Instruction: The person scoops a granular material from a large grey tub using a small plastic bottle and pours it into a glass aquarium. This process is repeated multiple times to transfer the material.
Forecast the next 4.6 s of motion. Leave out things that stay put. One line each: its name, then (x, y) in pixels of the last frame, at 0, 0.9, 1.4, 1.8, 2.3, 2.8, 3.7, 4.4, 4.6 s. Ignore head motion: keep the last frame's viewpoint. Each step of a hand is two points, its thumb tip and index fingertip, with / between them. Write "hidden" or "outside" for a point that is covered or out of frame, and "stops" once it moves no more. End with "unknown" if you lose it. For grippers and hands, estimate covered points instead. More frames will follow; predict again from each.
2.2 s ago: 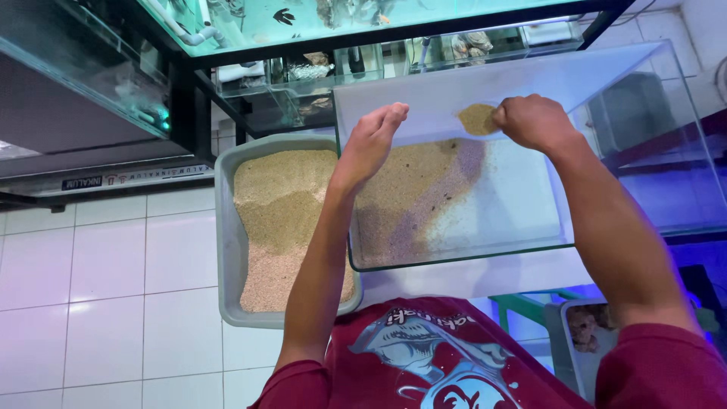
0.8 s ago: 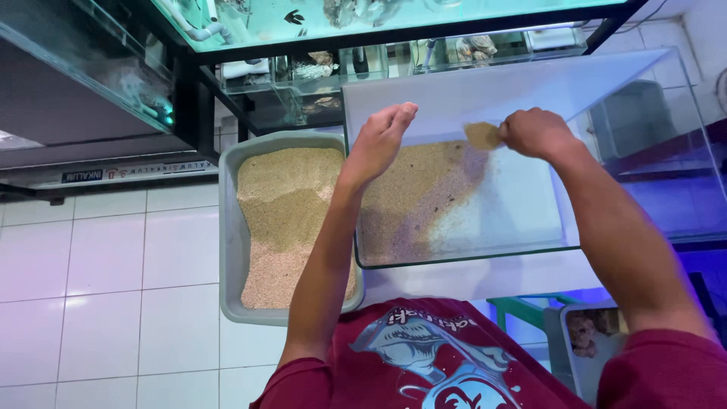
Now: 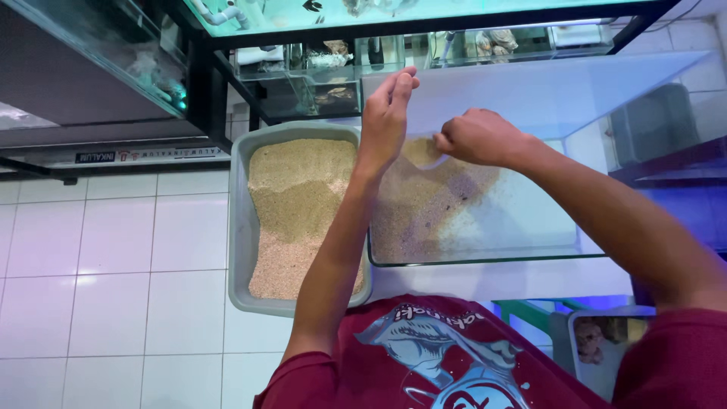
cut plastic bottle scoop with blue cap: (427, 151) (463, 150) (458, 143) (442, 115) (437, 115) stops
left hand: (405, 75)/(416, 68) (428, 94)/(432, 87) (471, 169)/(474, 113) (466, 132)/(451, 104) (459, 125)/(441, 106) (458, 124)/(442, 106) (458, 130)/(439, 112) stops
right hand: (438, 136)/(464, 153) (460, 130)/(482, 137) (457, 164)/(459, 131) (478, 165)/(473, 123) (476, 191)/(465, 159) (435, 219)/(418, 187) (423, 220)/(402, 196) (453, 189)/(442, 155) (417, 200)/(407, 173)

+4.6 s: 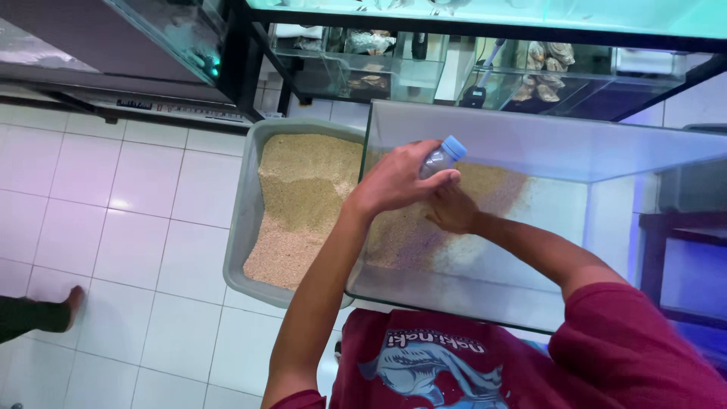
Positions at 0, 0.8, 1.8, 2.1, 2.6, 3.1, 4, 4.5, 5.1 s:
cut plastic bottle scoop with blue cap: (441, 159) (441, 160) (409, 226) (292, 252) (303, 212) (309, 206) (292, 247) (282, 245) (238, 245)
left hand: (457, 179)/(446, 151) (457, 182)/(446, 152) (397, 228)/(408, 206) (292, 221)/(304, 213) (227, 242)/(240, 232) (241, 252)/(253, 242) (231, 256)/(247, 239) (192, 260)/(224, 239) (160, 223)/(198, 209)
right hand: (422, 217)/(417, 188) (412, 211)/(416, 192) (404, 234)/(415, 200) (285, 268)/(288, 246) (308, 226)/(307, 209) (317, 224)/(320, 210) (302, 249)/(303, 253) (294, 246)/(290, 247) (254, 238)/(258, 259)

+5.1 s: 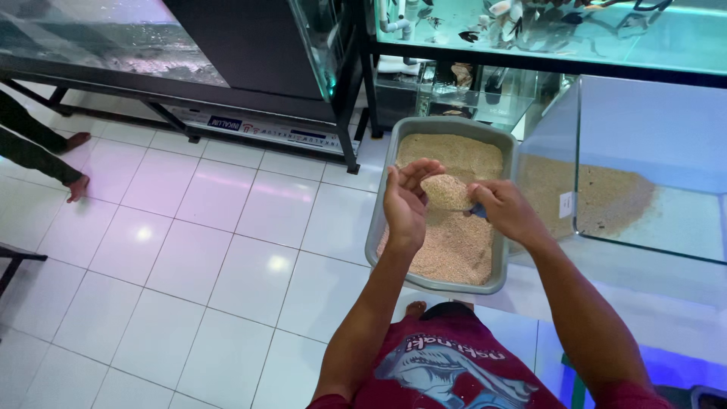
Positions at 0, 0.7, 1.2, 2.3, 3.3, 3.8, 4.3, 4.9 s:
cut plastic bottle scoop with blue cap: (450, 194) (619, 132) (702, 152) (625, 174) (600, 180) (624, 171) (636, 183) (640, 178)
left hand: (388, 165)/(424, 156) (550, 100)/(590, 88) (682, 85)/(694, 112) (664, 126)/(659, 120) (669, 107)/(660, 100) (666, 110)/(667, 105) (658, 117)/(660, 112) (650, 133)/(652, 127)
right hand: (472, 186)/(468, 209) (664, 114)/(634, 152) outside/(711, 156) (649, 164)/(641, 182) (621, 171)/(613, 184) (646, 166)/(641, 180) (656, 176)/(651, 185) (660, 177)/(655, 180)

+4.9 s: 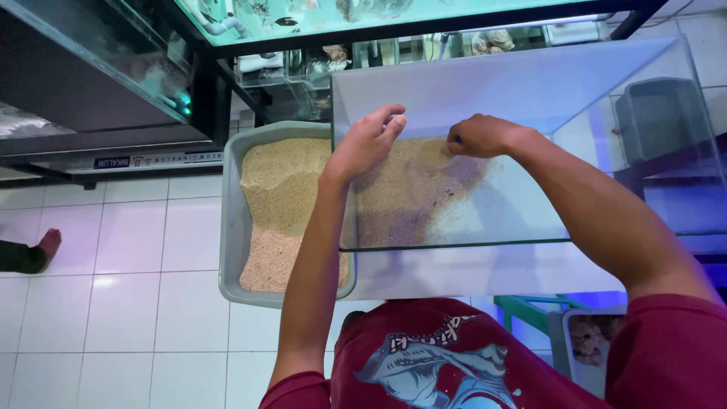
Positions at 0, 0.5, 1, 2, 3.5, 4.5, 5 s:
cut plastic bottle scoop with blue cap: (437, 152) (446, 152) (456, 146) (472, 146) (442, 146) (421, 147) (419, 146)
left hand: (400, 119)/(410, 109) (405, 129)/(414, 122) (407, 139)/(415, 132) (407, 142)/(415, 134) (405, 140)/(414, 134) (405, 148)/(414, 131) (399, 146)/(413, 131)
right hand: (449, 149)/(454, 150) (460, 146)/(464, 149) (466, 138)/(479, 144) (486, 140)/(508, 149) (454, 163)/(445, 139) (434, 125)/(431, 136) (430, 130)/(440, 135)

